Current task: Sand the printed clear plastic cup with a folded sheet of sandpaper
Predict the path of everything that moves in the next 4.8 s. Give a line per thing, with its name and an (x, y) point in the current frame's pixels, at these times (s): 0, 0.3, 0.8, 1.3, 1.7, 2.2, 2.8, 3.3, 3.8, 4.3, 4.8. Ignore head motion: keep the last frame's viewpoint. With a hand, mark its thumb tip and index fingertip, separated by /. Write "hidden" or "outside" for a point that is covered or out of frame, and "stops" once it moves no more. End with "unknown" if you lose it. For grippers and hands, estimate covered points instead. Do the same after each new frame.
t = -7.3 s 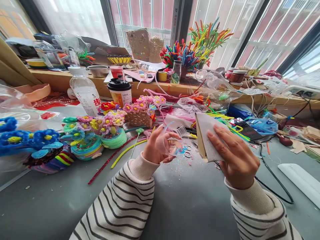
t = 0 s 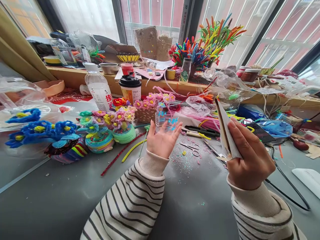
clear plastic cup with blue print: (166, 121) (166, 124) (166, 123) (170, 118) (172, 122) (179, 120) (184, 128) (186, 130) (188, 130) (187, 125) (186, 129)
folded sheet of sandpaper: (226, 131) (226, 131) (227, 132) (230, 133) (227, 134) (228, 133) (230, 128) (222, 132) (219, 130) (222, 129) (217, 133)
left hand: (153, 120)/(168, 120) (156, 123)/(174, 123) (160, 124)/(178, 125) (158, 120)/(180, 121) (160, 120)/(179, 121) (180, 132)/(172, 111) (180, 132)/(176, 115) (179, 132)/(181, 119) (184, 136)/(181, 120) (183, 133)/(181, 116) (174, 125)/(185, 124)
right hand: (238, 145)/(232, 126) (235, 145)/(232, 125) (239, 145)/(234, 125) (240, 143)/(238, 126) (239, 145)/(235, 127) (240, 145)/(235, 126) (241, 138)/(235, 120) (237, 141)/(226, 126) (233, 141)/(222, 124) (232, 139)/(224, 122) (232, 145)/(220, 126)

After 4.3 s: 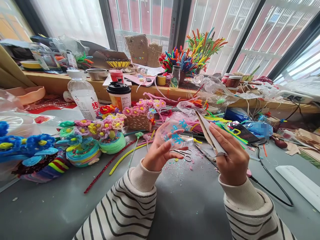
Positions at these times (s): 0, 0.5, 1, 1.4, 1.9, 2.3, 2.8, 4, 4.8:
clear plastic cup with blue print: (177, 132) (175, 137) (168, 142) (171, 141) (180, 132) (177, 129) (174, 129) (170, 131) (165, 132)
folded sheet of sandpaper: (210, 135) (206, 139) (191, 145) (203, 139) (212, 136) (212, 136) (209, 138) (203, 141) (202, 145)
left hand: (172, 142)/(171, 123) (163, 133)/(175, 131) (157, 128)/(174, 136) (156, 126)/(174, 134) (177, 146)/(173, 128) (168, 134)/(165, 122) (179, 142)/(163, 121) (178, 139)/(165, 127) (173, 136)/(164, 129)
right hand: (221, 144)/(211, 128) (220, 149)/(208, 133) (204, 151)/(189, 141) (217, 149)/(202, 134) (223, 149)/(213, 130) (224, 150)/(213, 130) (221, 154)/(209, 132) (217, 151)/(203, 133) (215, 154)/(200, 137)

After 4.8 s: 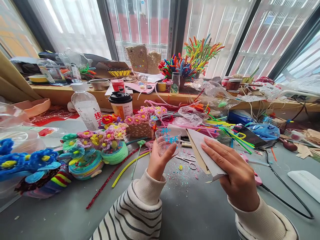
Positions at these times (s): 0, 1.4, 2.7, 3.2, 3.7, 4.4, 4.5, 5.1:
clear plastic cup with blue print: (167, 141) (164, 144) (163, 143) (164, 143) (165, 147) stops
folded sheet of sandpaper: (206, 154) (201, 159) (201, 163) (202, 163) (198, 170) (198, 170) (202, 163) (197, 172)
left hand: (176, 145)/(167, 137) (178, 149)/(159, 136) (177, 149)/(154, 135) (177, 149)/(154, 135) stops
right hand: (222, 163)/(204, 146) (217, 169)/(197, 154) (217, 174)/(196, 156) (220, 173)/(197, 154) (216, 174)/(193, 157) (218, 174)/(195, 156) (219, 173)/(196, 155) (219, 175)/(195, 158)

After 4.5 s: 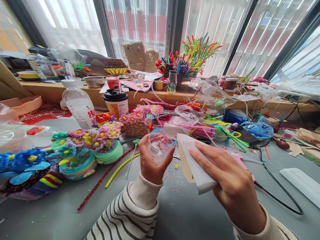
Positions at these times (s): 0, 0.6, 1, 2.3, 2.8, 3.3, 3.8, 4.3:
folded sheet of sandpaper: (197, 163) (191, 171) (194, 170) (196, 171) (198, 166) (201, 171) (204, 176) (214, 163)
right hand: (214, 172)/(191, 155) (213, 175)/(189, 158) (217, 175)/(192, 156) (219, 178)/(193, 161) (219, 178)/(193, 161) (226, 178)/(197, 160) (226, 179)/(197, 159) (233, 172)/(207, 150)

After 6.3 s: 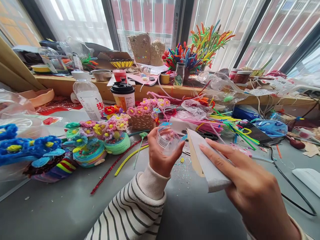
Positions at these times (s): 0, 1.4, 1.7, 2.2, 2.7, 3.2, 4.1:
clear plastic cup with blue print: (170, 138) (167, 139) (168, 139) (169, 138) (167, 136) (171, 133) (176, 136)
folded sheet of sandpaper: (207, 160) (202, 167) (206, 160) (209, 158) (215, 154) (223, 154) (220, 153)
left hand: (183, 145)/(162, 129) (183, 145)/(159, 128) (183, 145)/(159, 129) (183, 144)/(160, 129) (183, 142)/(160, 128) (167, 130)/(174, 129) (168, 130)/(174, 130)
right hand: (229, 175)/(203, 152) (230, 175)/(201, 152) (231, 175)/(202, 152) (232, 172)/(204, 150) (237, 167)/(212, 142) (238, 167)/(221, 141) (233, 164)/(217, 141)

